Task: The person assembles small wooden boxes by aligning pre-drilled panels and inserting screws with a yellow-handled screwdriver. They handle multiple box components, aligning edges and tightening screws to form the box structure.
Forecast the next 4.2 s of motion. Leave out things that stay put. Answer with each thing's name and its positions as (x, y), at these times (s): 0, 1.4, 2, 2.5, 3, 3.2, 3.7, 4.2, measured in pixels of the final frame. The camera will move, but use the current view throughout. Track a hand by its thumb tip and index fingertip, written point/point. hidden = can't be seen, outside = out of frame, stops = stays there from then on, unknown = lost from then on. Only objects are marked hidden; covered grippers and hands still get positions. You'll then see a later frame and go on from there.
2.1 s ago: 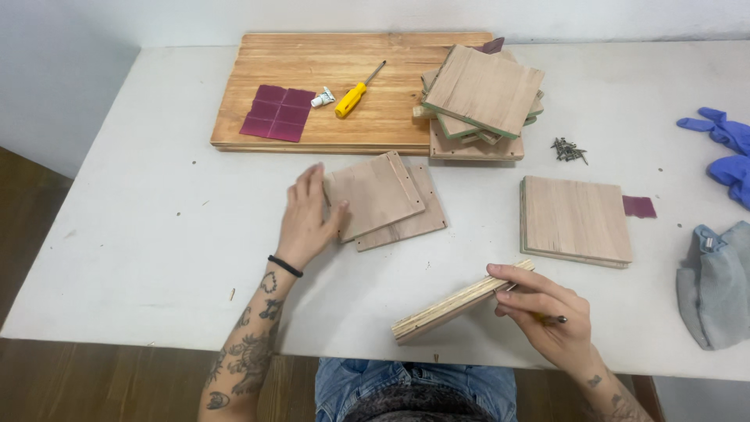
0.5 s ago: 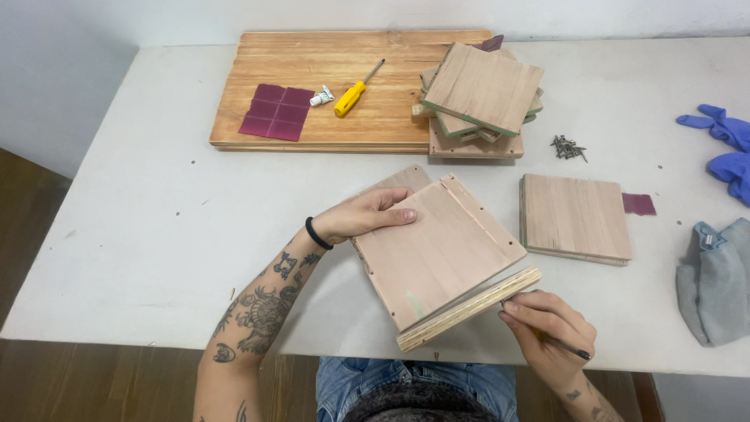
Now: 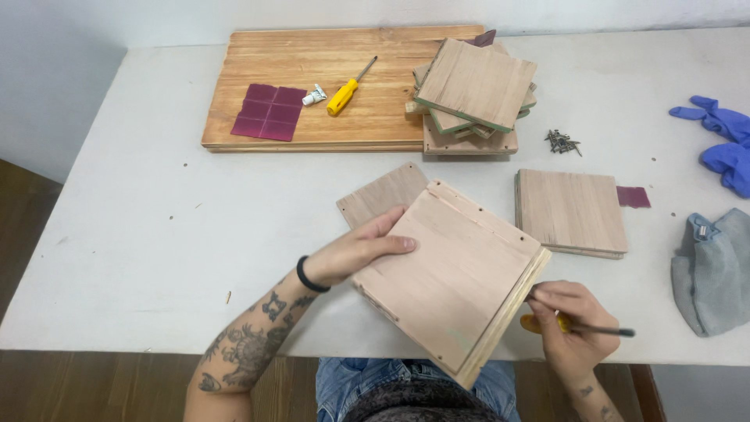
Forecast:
plywood panel with drilled holes and green mark: (445, 277) (422, 257) (409, 238) (402, 239) (407, 240) stops
plywood side panel with pale layered edge: (504, 318) (478, 293) (470, 256) (463, 256) (471, 259) stops
long yellow-handled screwdriver: (574, 326) (541, 286) (521, 244) (513, 246) (509, 245) (508, 254) (508, 254) (523, 257)
small dark screw: hidden (502, 267) (490, 228) (483, 226) (489, 230) stops
left hand: (414, 247)/(434, 223) (397, 239)/(406, 196) (382, 222)/(380, 184) (374, 223)/(375, 188) (382, 222)/(379, 186) stops
right hand: (529, 302)/(537, 298) (504, 268)/(508, 264) (493, 229)/(492, 227) (486, 228)/(487, 224) (499, 220)/(486, 248) (496, 227)/(491, 228) (514, 233)/(488, 260) (500, 281)/(515, 270)

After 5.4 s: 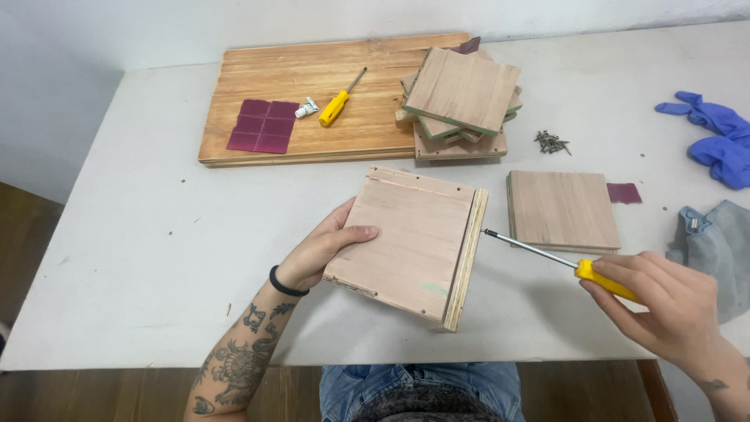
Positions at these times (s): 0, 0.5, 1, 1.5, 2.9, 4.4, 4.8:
left hand: (375, 229)/(384, 198) (379, 237)/(383, 198) (374, 227)/(384, 194) (366, 222)/(384, 195) (367, 221)/(376, 184) (378, 222)/(384, 198) (387, 228)/(386, 193)
right hand: (586, 279)/(599, 266) (589, 277)/(601, 259) (587, 283)/(593, 266) (584, 278)/(591, 255) (582, 288)/(589, 260) (582, 271)/(579, 283) (592, 269)/(610, 271)

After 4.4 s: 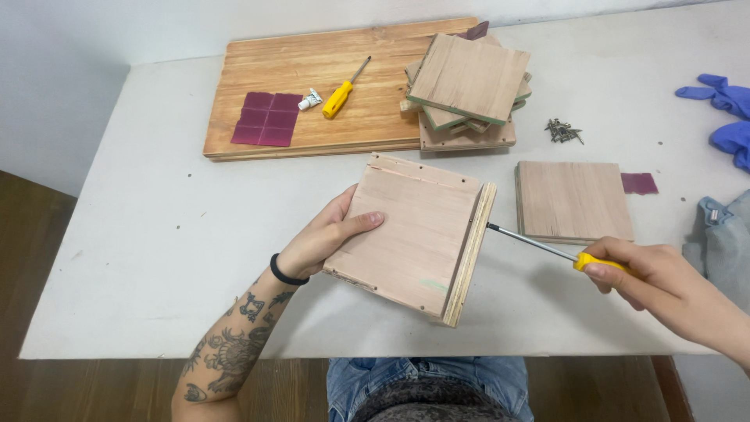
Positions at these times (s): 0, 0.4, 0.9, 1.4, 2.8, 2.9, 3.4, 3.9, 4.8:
plywood panel with drilled holes and green mark: (404, 234) (409, 233) (407, 238) (406, 238) (416, 235) (414, 237) (390, 246) (403, 255) (409, 262)
plywood side panel with pale layered edge: (470, 254) (475, 256) (476, 256) (475, 259) (483, 256) (482, 257) (451, 275) (465, 285) (473, 289)
long yellow-handled screwdriver: (572, 258) (582, 260) (574, 265) (573, 263) (583, 256) (585, 252) (561, 281) (579, 292) (585, 292)
small dark screw: (487, 225) (494, 227) (495, 225) (491, 226) (497, 222) (497, 223) (472, 244) (489, 254) (494, 257)
left hand: (380, 216)/(387, 191) (389, 222)/(389, 186) (396, 224)/(393, 188) (399, 222)/(396, 196) (410, 215)/(395, 175) (407, 215)/(394, 180) (387, 217)/(394, 194) (400, 229)/(404, 191) (404, 237)/(407, 204)
right hand: (593, 265)/(589, 278) (603, 263)/(621, 266) (586, 279)/(591, 290) (590, 276)/(588, 260) (593, 260)/(592, 297) (589, 282)/(605, 270) (569, 295)/(599, 279) (589, 312)/(608, 303) (594, 315)/(615, 298)

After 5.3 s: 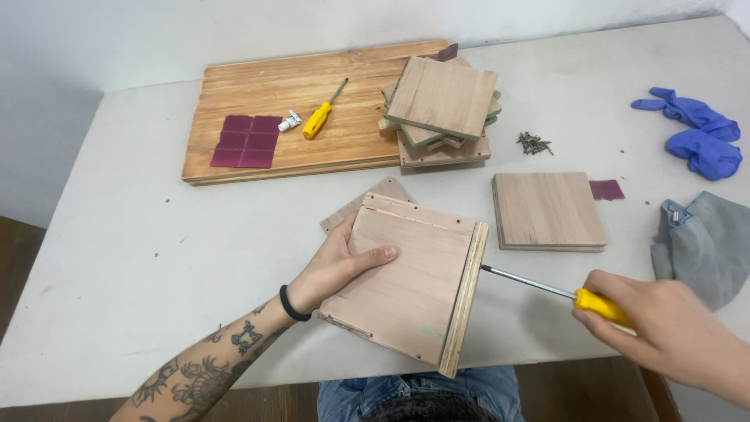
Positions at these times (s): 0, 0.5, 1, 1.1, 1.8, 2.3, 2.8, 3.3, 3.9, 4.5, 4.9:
plywood panel with drilled holes and green mark: (400, 275) (403, 278) (402, 276) (403, 276) (407, 261) (392, 249) (405, 264) (409, 258) (407, 263) (396, 259) (399, 259)
plywood side panel with pale layered edge: (464, 299) (469, 300) (467, 299) (469, 299) (458, 291) (426, 306) (459, 294) (461, 290) (459, 293) (454, 288) (457, 297)
long yellow-handled screwdriver: (570, 295) (573, 294) (569, 297) (571, 299) (564, 302) (547, 271) (520, 231) (509, 233) (507, 235) (543, 243) (561, 325)
left hand: (393, 248)/(389, 214) (398, 253)/(395, 214) (395, 247)/(394, 215) (397, 246)/(397, 214) (422, 226)/(398, 163) (481, 230)/(453, 243) (512, 209)/(482, 220) (509, 216)/(481, 224) (506, 214)/(477, 220) (395, 231)/(398, 212) (394, 231)/(403, 207)
right hand: (572, 325)/(589, 329) (585, 307)/(615, 310) (572, 306)/(610, 323) (578, 311)/(613, 327) (573, 321)/(602, 329) (522, 315)/(526, 297) (484, 265)/(500, 257) (479, 265)/(481, 248) (481, 269)/(477, 244) (540, 254)/(529, 252) (562, 323)/(571, 365)

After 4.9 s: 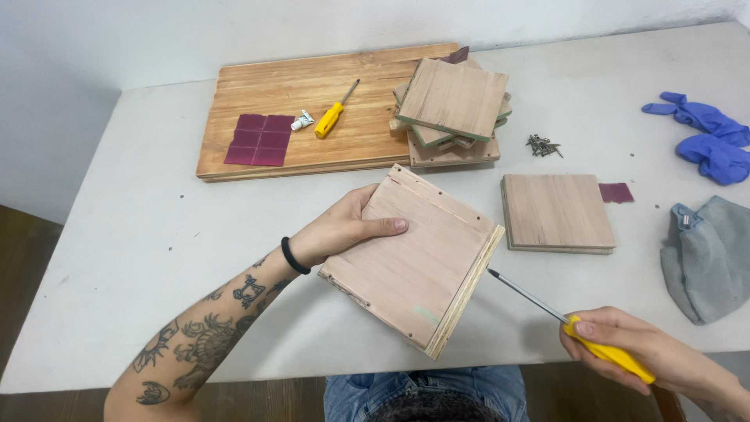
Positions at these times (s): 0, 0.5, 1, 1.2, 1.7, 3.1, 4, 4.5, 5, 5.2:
plywood side panel with pale layered edge: (466, 292) (461, 288) (462, 289) (461, 291) (458, 290) (459, 286) (457, 283) (455, 282) stops
long yellow-handled screwdriver: (570, 324) (565, 316) (563, 313) (561, 315) (558, 307) (562, 308) (560, 310) (557, 309) (559, 299) (557, 299)
left hand: (405, 225)/(413, 204) (399, 222)/(409, 201) (401, 223)/(410, 203) (402, 223)/(412, 204) (399, 220)/(409, 204) (400, 220)/(409, 202) (397, 217)/(407, 201) (404, 212)/(398, 186) (415, 210)/(395, 163) (415, 210)/(397, 166)
right hand: (571, 321)/(579, 363) (566, 312)/(580, 350) (563, 314)/(602, 350) (560, 323)/(599, 354) (553, 324)/(591, 324) (565, 324)/(592, 329) (562, 309)/(585, 344) (559, 308)/(584, 344) (564, 309)/(585, 323) (562, 310)/(580, 322)

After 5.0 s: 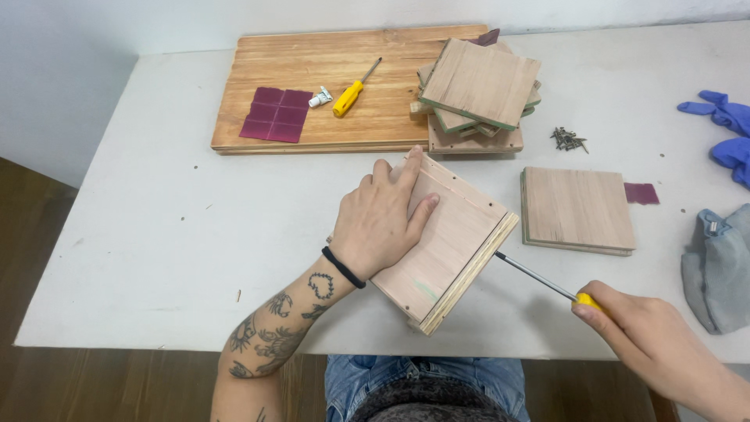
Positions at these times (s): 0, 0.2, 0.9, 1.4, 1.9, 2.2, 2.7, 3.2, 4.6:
plywood panel with drilled holes and green mark: (420, 236) (417, 234) (428, 231) (428, 230) (428, 230) (427, 230) (418, 247) (415, 258) (406, 248)
long yellow-handled screwdriver: (574, 299) (572, 299) (574, 304) (574, 305) (572, 307) (571, 308) (576, 280) stops
left hand: (435, 197)/(417, 147) (434, 197)/(419, 150) (443, 189)/(429, 140) (443, 188)/(433, 139) (444, 190)/(433, 140) (443, 190)/(432, 139) (441, 275)/(426, 182) (438, 320)/(441, 229) (414, 226)/(411, 184)
right hand: (579, 309)/(599, 325) (577, 310)/(594, 324) (580, 314)/(599, 331) (578, 316)/(594, 332) (576, 316)/(597, 338) (577, 314)/(600, 337) (581, 288)/(599, 302) (572, 305)/(610, 306) (567, 285)/(610, 320)

